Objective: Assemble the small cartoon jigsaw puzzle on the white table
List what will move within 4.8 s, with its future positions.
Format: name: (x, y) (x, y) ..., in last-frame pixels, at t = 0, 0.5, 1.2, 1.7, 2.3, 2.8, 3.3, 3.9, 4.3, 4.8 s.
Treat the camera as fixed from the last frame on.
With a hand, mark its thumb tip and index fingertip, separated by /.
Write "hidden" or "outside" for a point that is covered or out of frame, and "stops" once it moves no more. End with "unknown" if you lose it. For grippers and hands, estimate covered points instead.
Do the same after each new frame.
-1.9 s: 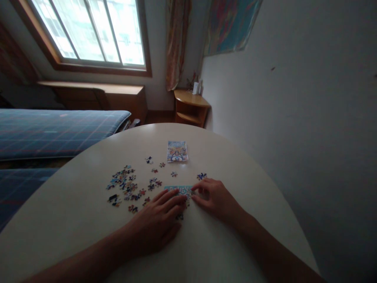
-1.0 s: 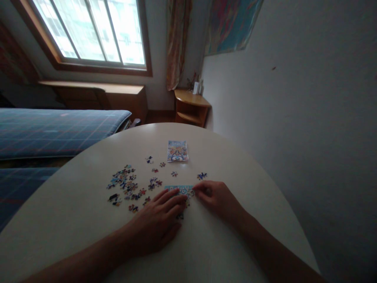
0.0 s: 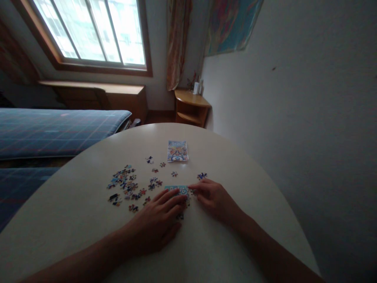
small multicolored jigsaw piece: (192, 193) (192, 192) (192, 193) (192, 193) (191, 192) (192, 192) (193, 192) (201, 188) stops
left hand: (175, 223)/(188, 210) (176, 223)/(188, 210) (176, 222)/(189, 209) (176, 222)/(189, 209) (175, 222)/(188, 209) (176, 222)/(189, 209) (177, 223)/(189, 209) (177, 222)/(189, 209) (177, 218)/(187, 206) (150, 180)/(156, 170)
right hand: (197, 193)/(188, 190) (196, 191)/(189, 190) (193, 196)/(188, 191) (193, 196)/(187, 190) (194, 195)/(190, 190) (194, 194)/(191, 191) (195, 195)/(193, 193) (203, 186)/(203, 186) (203, 185)/(198, 182) (205, 184)/(200, 178)

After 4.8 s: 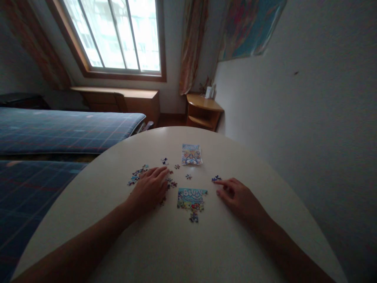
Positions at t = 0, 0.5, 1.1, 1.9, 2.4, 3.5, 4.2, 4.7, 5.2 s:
small blue jigsaw piece: hidden hidden hidden hidden hidden (164, 166) (178, 170) (201, 194) (208, 193)
pile of loose jigsaw pieces: (140, 176) (140, 176) (147, 184) (155, 184) (158, 186) (154, 186) stops
left hand: (165, 181)/(171, 172) (165, 178)/(171, 174) (140, 167)/(144, 167) (152, 167)/(155, 160) (157, 170)/(162, 162) (163, 167)/(165, 167) (175, 171)/(179, 169) (208, 198)/(199, 197) (199, 216)/(206, 202)
right hand: (219, 189)/(214, 183) (220, 189)/(215, 183) (221, 188)/(216, 183) (219, 188)/(215, 184) (220, 188)/(216, 184) (219, 189)/(215, 185) (218, 188)/(213, 184) (206, 197)/(202, 195) (215, 195)/(207, 192)

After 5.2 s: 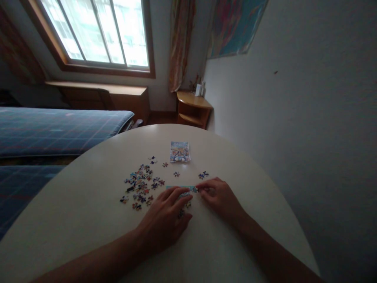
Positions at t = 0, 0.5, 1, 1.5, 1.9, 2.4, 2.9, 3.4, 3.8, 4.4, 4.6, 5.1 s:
small multicolored jigsaw piece: (205, 188) (205, 188) (205, 188) (205, 188) (206, 188) (206, 190) (207, 190) (206, 194) (195, 194) (195, 197) stops
left hand: (186, 212)/(193, 198) (186, 214)/(192, 208) (185, 215)/(192, 208) (187, 218)/(195, 202) stops
right hand: (202, 191)/(195, 188) (196, 192)/(191, 190) (196, 194)/(193, 192) (207, 190)/(204, 185) (208, 192)/(206, 186) (207, 193)/(207, 191) (209, 194)/(205, 188) (209, 198)/(206, 192) (196, 197)/(193, 192) (196, 200)/(195, 196) stops

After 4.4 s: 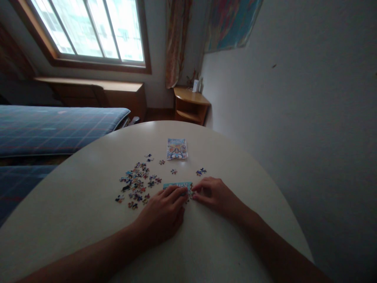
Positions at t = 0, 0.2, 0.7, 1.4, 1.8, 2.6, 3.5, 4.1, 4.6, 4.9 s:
left hand: (181, 207)/(190, 199) (181, 207)/(190, 199) (180, 206)/(190, 200) (181, 206)/(189, 199) (181, 206)/(188, 200) (180, 206)/(189, 200) (180, 205)/(185, 204) (179, 204)/(184, 204) (179, 205)/(185, 204) (178, 206)/(188, 200)
right hand: (193, 197)/(193, 193) (193, 198)/(193, 194) (194, 200)/(194, 193) (193, 199)/(194, 193) (192, 196)/(193, 191) (192, 199)/(191, 189) (200, 207)/(192, 199) (204, 203)/(198, 197) (201, 210)/(192, 199) (200, 209)/(191, 199)

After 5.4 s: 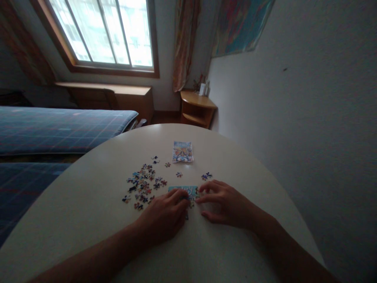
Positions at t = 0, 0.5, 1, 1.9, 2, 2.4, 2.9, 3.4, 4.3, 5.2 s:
left hand: (183, 210)/(191, 207) (183, 210)/(192, 206) (184, 212)/(192, 205) (177, 202)/(189, 195) (172, 197)/(180, 188) (167, 188)/(173, 177) (153, 175)/(154, 165) (160, 176)/(164, 163) (161, 177)/(166, 171) (167, 167)/(166, 164)
right hand: (204, 214)/(196, 204) (203, 214)/(196, 204) (205, 200)/(201, 196) (200, 192)/(198, 193) (198, 190)/(199, 193) (204, 182)/(200, 177) (206, 178)/(201, 175) stops

